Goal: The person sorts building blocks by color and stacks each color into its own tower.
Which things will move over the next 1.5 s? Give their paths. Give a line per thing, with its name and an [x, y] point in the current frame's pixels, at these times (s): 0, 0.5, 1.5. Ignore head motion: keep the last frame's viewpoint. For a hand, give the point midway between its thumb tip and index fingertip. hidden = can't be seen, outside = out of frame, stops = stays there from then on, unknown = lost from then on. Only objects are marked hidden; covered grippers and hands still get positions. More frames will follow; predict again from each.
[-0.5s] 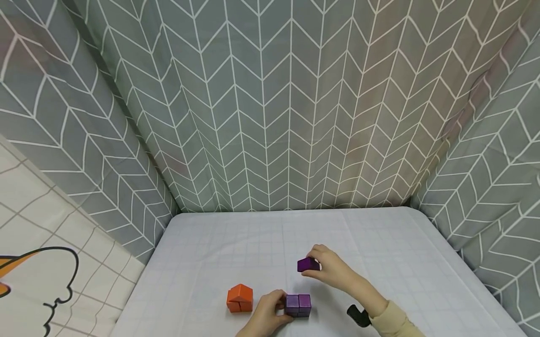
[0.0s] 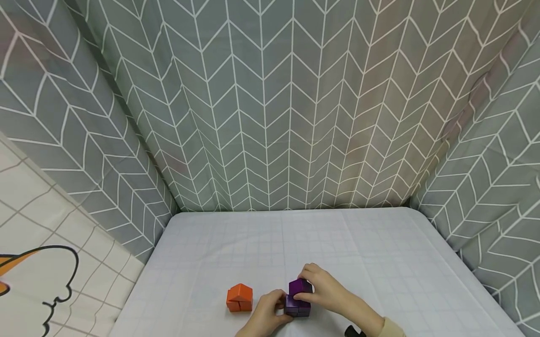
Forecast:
dark purple triangular block: [300, 287] [298, 298] [297, 298]
right hand: [294, 294] [293, 305] [292, 305]

